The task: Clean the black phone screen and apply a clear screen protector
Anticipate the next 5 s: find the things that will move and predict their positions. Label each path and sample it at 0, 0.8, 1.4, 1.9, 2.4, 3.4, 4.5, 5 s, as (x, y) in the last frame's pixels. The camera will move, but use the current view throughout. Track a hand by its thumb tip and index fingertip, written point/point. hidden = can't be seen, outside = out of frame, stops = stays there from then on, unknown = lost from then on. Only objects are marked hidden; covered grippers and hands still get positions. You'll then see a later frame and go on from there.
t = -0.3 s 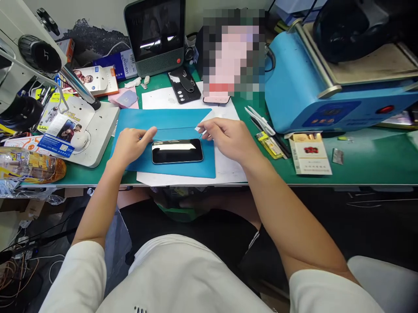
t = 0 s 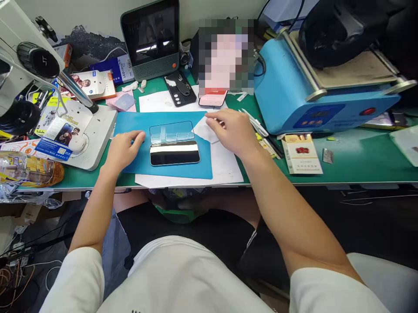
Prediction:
white cleaning wipe: (206, 130) (196, 149) (199, 131) (187, 146) (188, 142) (188, 154) (171, 153) (163, 157)
left hand: (145, 134)/(146, 140) (156, 161)/(153, 143) (156, 159)/(154, 144) (157, 160)/(155, 144) (159, 163)/(147, 132) (161, 166)/(150, 138) (161, 168)/(153, 144) (146, 162)/(148, 140)
right hand: (206, 121)/(200, 119) (206, 157)/(196, 151) (204, 141)/(193, 142) (177, 175)/(179, 151) (178, 177)/(182, 146) (175, 178)/(178, 154) (158, 182)/(163, 156) (150, 186)/(153, 159)

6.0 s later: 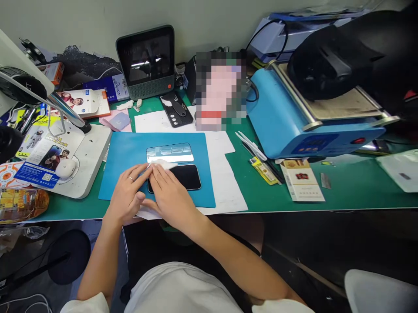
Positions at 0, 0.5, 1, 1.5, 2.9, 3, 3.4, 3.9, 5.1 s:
white cleaning wipe: (162, 166) (163, 169) (163, 177) (191, 179) (189, 174) (189, 169) (190, 169) (190, 165) (190, 171)
left hand: (145, 198)/(154, 170) (144, 192)/(154, 171) (145, 193)/(156, 173) (152, 188)/(150, 165) (156, 192)/(151, 168) stops
right hand: (141, 206)/(150, 175) (142, 209)/(149, 178) (149, 216)/(156, 182) (181, 206)/(181, 179) (179, 206)/(180, 178) (179, 198)/(182, 172) (185, 196)/(184, 172) (183, 186)/(182, 167) (176, 198)/(179, 173)

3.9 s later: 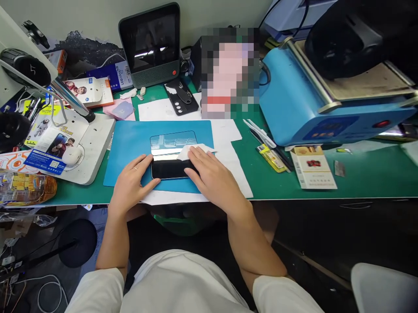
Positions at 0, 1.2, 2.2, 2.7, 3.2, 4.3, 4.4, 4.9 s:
white cleaning wipe: (193, 151) (193, 157) (199, 158) (192, 161) (178, 164) (158, 155) (159, 158) (161, 166)
left hand: (159, 178)/(154, 155) (159, 178)/(154, 155) (160, 177)/(157, 157) (160, 177)/(153, 153) (160, 180)/(153, 154) (151, 182)/(151, 154) stops
right hand: (186, 172)/(185, 154) (179, 184)/(183, 160) (184, 189)/(189, 161) (176, 195)/(183, 166) (163, 201)/(168, 170) (145, 191)/(149, 164) (144, 193)/(148, 166) (143, 208)/(150, 172)

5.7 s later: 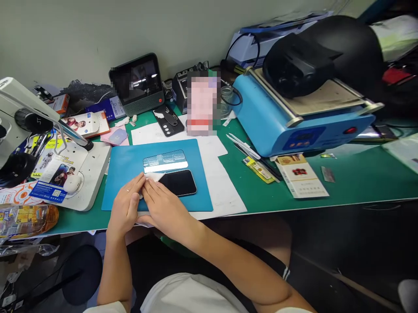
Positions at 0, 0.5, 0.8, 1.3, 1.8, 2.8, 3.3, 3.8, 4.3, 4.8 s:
white cleaning wipe: (153, 177) (157, 178) (184, 173) (185, 189) (148, 181) (155, 182) (168, 184) (186, 184) (189, 183) (189, 179)
left hand: (137, 192)/(148, 178) (137, 192)/(147, 178) (147, 194)/(149, 178) (161, 209)/(146, 174) (143, 211)/(139, 173) (143, 210)/(145, 176) (142, 210)/(146, 178) (144, 209)/(146, 178) (144, 206)/(146, 178) (144, 205)/(146, 178)
right hand: (137, 222)/(142, 187) (145, 211)/(149, 180) (176, 200)/(175, 175) (179, 220)/(174, 195) (140, 215)/(141, 188) (146, 214)/(150, 188) (158, 212)/(160, 188) (177, 207)/(178, 185) (180, 209)/(180, 186) (181, 205)/(180, 184)

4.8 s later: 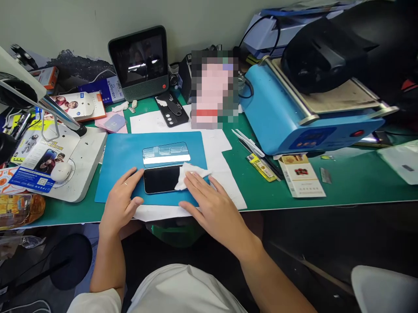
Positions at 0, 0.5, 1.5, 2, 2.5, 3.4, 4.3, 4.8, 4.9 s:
white cleaning wipe: (190, 174) (190, 173) (186, 172) (183, 172) (172, 178) (153, 188) (188, 174) (151, 170) (148, 171)
left hand: (143, 201)/(144, 171) (145, 201)/(145, 172) (150, 193)/(145, 170) (150, 194)/(145, 170) (150, 196)/(145, 171) (137, 197)/(143, 170) (151, 195)/(146, 170) (135, 208)/(141, 168) (136, 208)/(140, 167)
right hand: (180, 200)/(180, 178) (180, 201)/(181, 176) (176, 206)/(179, 181) (171, 205)/(175, 178) (158, 206)/(163, 181) (137, 225)/(143, 191) (180, 197)/(180, 173) (136, 205)/(145, 173) (131, 205)/(140, 174)

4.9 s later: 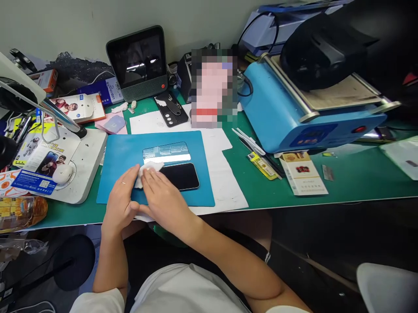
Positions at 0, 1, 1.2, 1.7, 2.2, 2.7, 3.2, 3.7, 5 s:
white cleaning wipe: (148, 170) (189, 173) (185, 166) (183, 166) (168, 176) (157, 181) (152, 183) (158, 184) (157, 185)
right hand: (132, 204)/(140, 174) (183, 204)/(182, 174) (179, 195)/(179, 167) (171, 196)/(177, 171) (153, 213)/(161, 182) (142, 211)/(149, 182) (141, 217)/(145, 187) (151, 219)/(151, 194) (166, 192)/(154, 191)

